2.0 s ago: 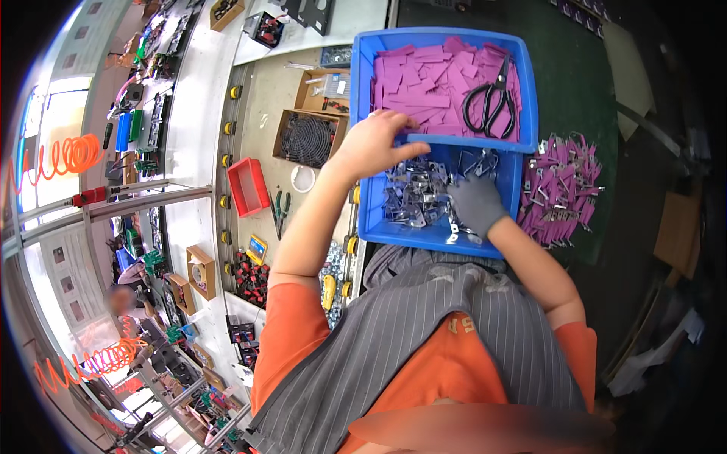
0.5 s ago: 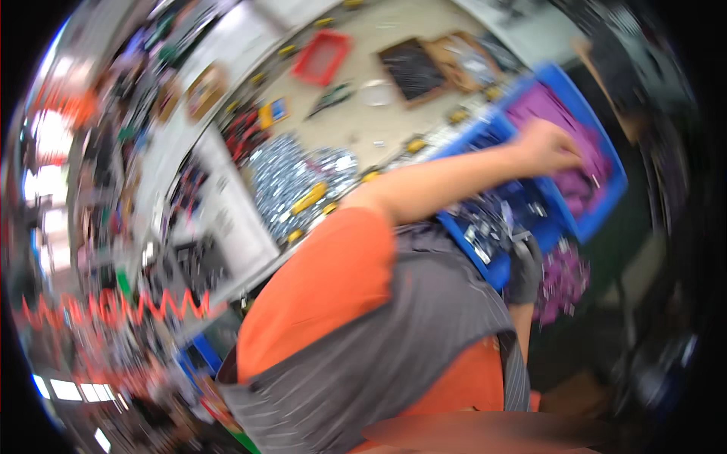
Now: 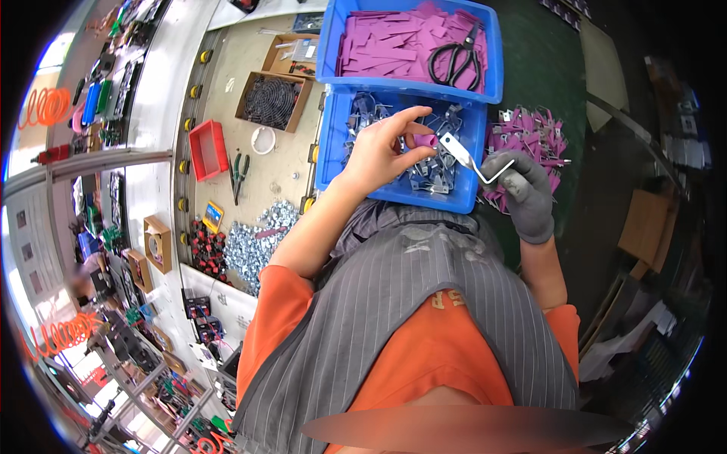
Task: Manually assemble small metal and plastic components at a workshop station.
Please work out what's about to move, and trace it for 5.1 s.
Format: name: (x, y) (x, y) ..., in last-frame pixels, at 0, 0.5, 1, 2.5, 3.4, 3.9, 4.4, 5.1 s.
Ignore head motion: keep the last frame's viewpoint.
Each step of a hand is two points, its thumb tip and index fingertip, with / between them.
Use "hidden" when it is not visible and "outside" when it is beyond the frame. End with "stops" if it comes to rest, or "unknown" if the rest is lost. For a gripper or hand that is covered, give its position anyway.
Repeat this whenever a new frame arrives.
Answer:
bent metal bracket: (473, 166) (456, 182) (483, 163) hidden hidden hidden hidden hidden
pink plastic sleeve: (424, 141) (435, 174) (481, 147) hidden hidden hidden hidden hidden
bent metal bracket: hidden hidden hidden (444, 176) (471, 178) (467, 203) (458, 195) (541, 151)
pink plastic sleeve: hidden hidden hidden hidden (432, 143) (441, 183) (438, 188) (536, 140)
left hand: (432, 153)/(430, 108) (440, 183)/(464, 151) (422, 167)/(426, 133) (393, 36)/(388, 36) (433, 150)/(425, 144) (439, 190)/(452, 173) (436, 198)/(462, 161) (382, 146)/(386, 135)
right hand: (509, 175)/(494, 172) (476, 172)/(465, 156) (497, 176)/(498, 166) (455, 173)/(448, 166) (507, 198)/(503, 189) (509, 198)/(494, 189) (486, 185)/(473, 176) (548, 162)/(551, 151)

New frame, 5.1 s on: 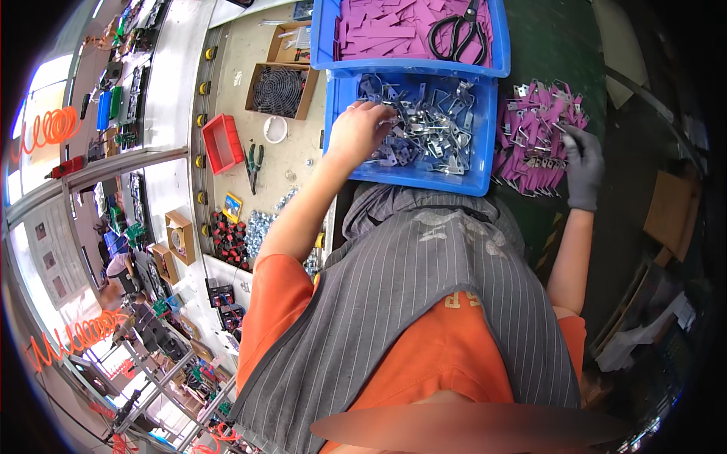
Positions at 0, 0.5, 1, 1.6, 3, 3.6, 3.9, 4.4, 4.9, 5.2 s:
bent metal bracket: hidden hidden (443, 121) (453, 157) (453, 159) (453, 159) (458, 156) (498, 168) (487, 190) (477, 182)
pink plastic sleeve: hidden hidden hidden hidden hidden outside (409, 41) (455, 129) (458, 166) (461, 175)
left hand: (390, 128)/(394, 116) (412, 142)/(410, 140) (436, 130)/(436, 132) (375, 17)/(360, 19) outside outside (412, 28)/(418, 30) (457, 134)/(446, 127) (459, 171)/(465, 156) (460, 183)/(467, 170)
right hand: (567, 139)/(569, 127) (514, 132)/(515, 118) (466, 148)/(468, 114) (470, 157)/(460, 147) (470, 156)/(460, 152) (470, 157)/(460, 151) (474, 155)/(464, 148) (540, 196)/(535, 185) (524, 193)/(511, 181) (501, 168)/(491, 153)

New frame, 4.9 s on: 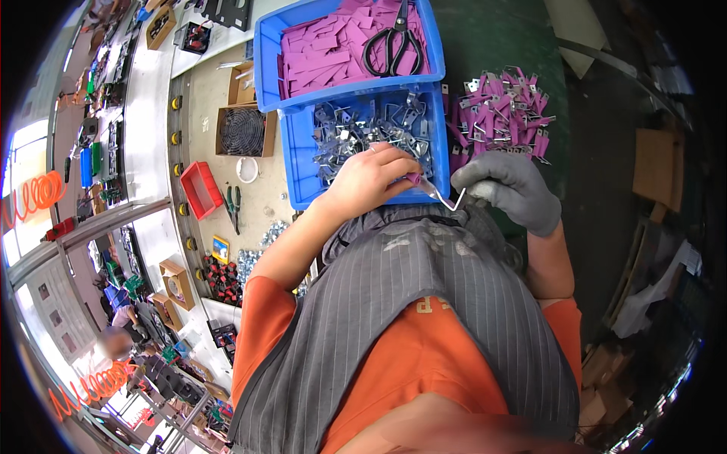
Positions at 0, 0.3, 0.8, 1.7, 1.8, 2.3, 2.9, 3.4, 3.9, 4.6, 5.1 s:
bent metal bracket: (441, 197) (432, 191) (522, 120) hidden hidden hidden hidden hidden hidden hidden hidden
pink plastic sleeve: (413, 178) (417, 187) (515, 108) hidden hidden hidden hidden hidden hidden hidden hidden
bent metal bracket: hidden hidden hidden (386, 147) (392, 144) (412, 165) (420, 171) (417, 166) (428, 191) (517, 122) hidden
pink plastic sleeve: hidden hidden hidden hidden hidden hidden (368, 87) (399, 137) (413, 189) (508, 109) hidden
left hand: (415, 182)/(419, 167) (420, 193)/(424, 180) (349, 139)/(344, 130) (369, 143)/(370, 140) (371, 141)/(370, 130) (303, 37)/(303, 41) (370, 91)/(364, 92) (396, 140)/(384, 138) (420, 198)/(420, 187) (390, 146)/(389, 138) (410, 156)/(409, 142)
right hand: (480, 192)/(463, 183) (454, 172)/(442, 158) (534, 129)/(531, 116) (398, 168)/(389, 160) (408, 164)/(401, 161) (423, 166)/(411, 156) (430, 163)/(420, 151) (460, 188)/(443, 179) (443, 184)/(435, 170) (515, 126)/(522, 110) (427, 166)/(413, 158)

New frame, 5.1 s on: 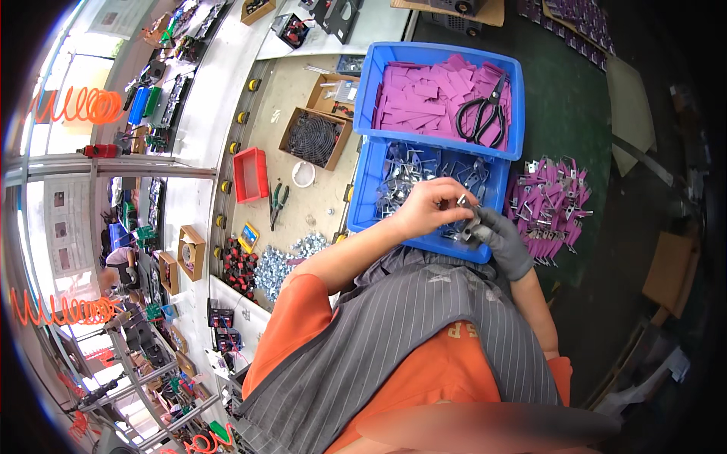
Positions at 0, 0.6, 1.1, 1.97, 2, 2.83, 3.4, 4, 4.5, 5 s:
bent metal bracket: (469, 212) (476, 223) (475, 235) (479, 244) (478, 242) (570, 200) hidden hidden hidden hidden
pink plastic sleeve: hidden hidden (438, 116) (464, 231) (464, 231) hidden hidden hidden hidden hidden
bent metal bracket: hidden hidden hidden hidden hidden hidden (457, 194) (461, 210) (467, 207) (488, 220)
left hand: (470, 217)/(473, 204) (427, 79)/(429, 76) (441, 113)/(440, 117) (462, 237)/(470, 225) (463, 240)/(470, 229) (433, 198)/(431, 191) (460, 193)/(461, 198) (394, 71)/(393, 73) (407, 69)/(402, 70) (457, 185)/(448, 180)
right hand: (481, 230)/(469, 219) (486, 224)/(481, 217) (486, 231)/(479, 225) (504, 248)/(494, 237) (500, 242)/(491, 231) (570, 206)/(576, 194) (473, 230)/(474, 202) (478, 224)/(470, 214) (482, 221)/(472, 212) (519, 241)/(513, 225)

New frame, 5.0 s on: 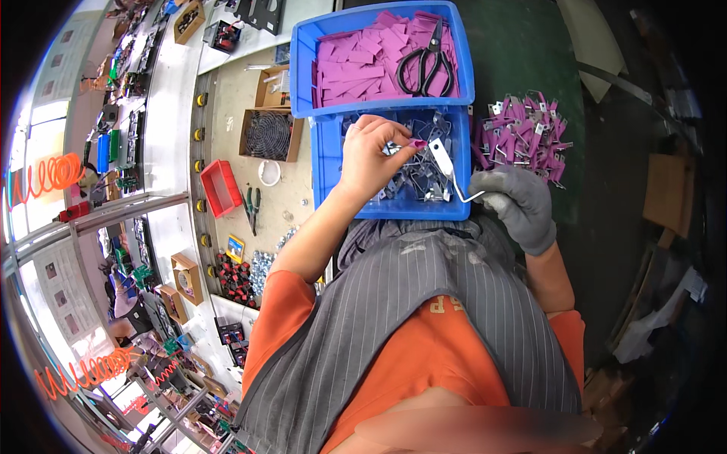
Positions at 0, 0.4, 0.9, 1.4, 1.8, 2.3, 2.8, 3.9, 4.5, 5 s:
bent metal bracket: (452, 178) (446, 197) (447, 169) hidden hidden hidden hidden hidden hidden hidden
pink plastic sleeve: (417, 144) (424, 167) (443, 159) hidden hidden hidden hidden hidden hidden hidden
bent metal bracket: hidden hidden hidden hidden hidden (410, 146) (434, 163) (451, 171) (462, 194) (440, 183)
pink plastic sleeve: hidden hidden hidden hidden hidden hidden hidden (407, 104) (429, 171) (426, 186)
left hand: (415, 148)/(404, 145) (426, 172)/(423, 158) (425, 176)/(425, 150) (392, 154)/(390, 144) (394, 145)/(393, 148) (414, 147)/(405, 149) (406, 114)/(397, 113) (410, 115)/(403, 107) (433, 178)/(434, 161) (434, 196)/(434, 180)
right hand: (492, 194)/(480, 178) (486, 204)/(468, 194) (475, 180)/(471, 167) (560, 150)/(564, 137) (488, 166)/(485, 153) (454, 169)/(450, 154) (452, 175)/(443, 166) (484, 183)/(471, 176) (498, 193)/(484, 194) (458, 173)/(444, 169)

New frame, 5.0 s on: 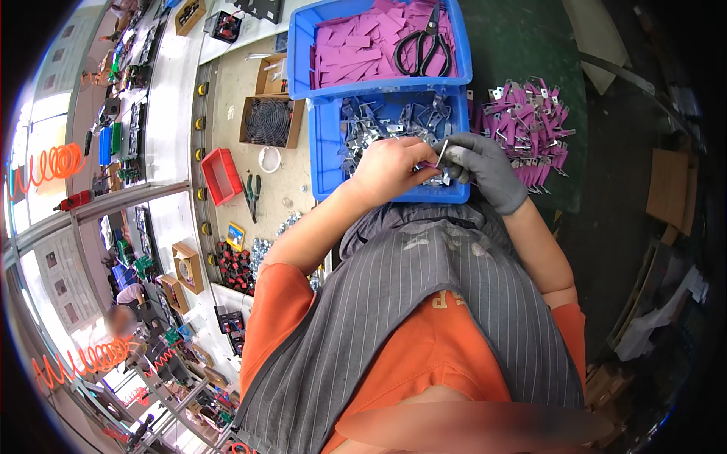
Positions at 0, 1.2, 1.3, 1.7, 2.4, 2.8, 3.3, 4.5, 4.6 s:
bent metal bracket: hidden (421, 141) (428, 162) (445, 151) (465, 145) (458, 158) (451, 174) hidden hidden
pink plastic sleeve: hidden hidden hidden hidden (402, 108) (422, 136) (431, 170) hidden hidden
bent metal bracket: hidden hidden hidden hidden hidden hidden hidden (404, 155) (401, 135)
left hand: (432, 176)/(432, 159) (413, 144)/(412, 138) (423, 157)/(427, 144) (389, 32)/(400, 24) (402, 114)/(397, 109) (423, 142)/(416, 136) (434, 182)/(434, 168) (401, 160)/(400, 153) (398, 144)/(399, 139)
right hand: (456, 152)/(442, 149) (446, 143)/(435, 122) (436, 152)/(421, 136) (456, 151)/(441, 134) (481, 152)/(474, 134) (497, 166)/(488, 143) (463, 165)/(456, 141) (431, 131)/(427, 122) (435, 138)/(435, 136)

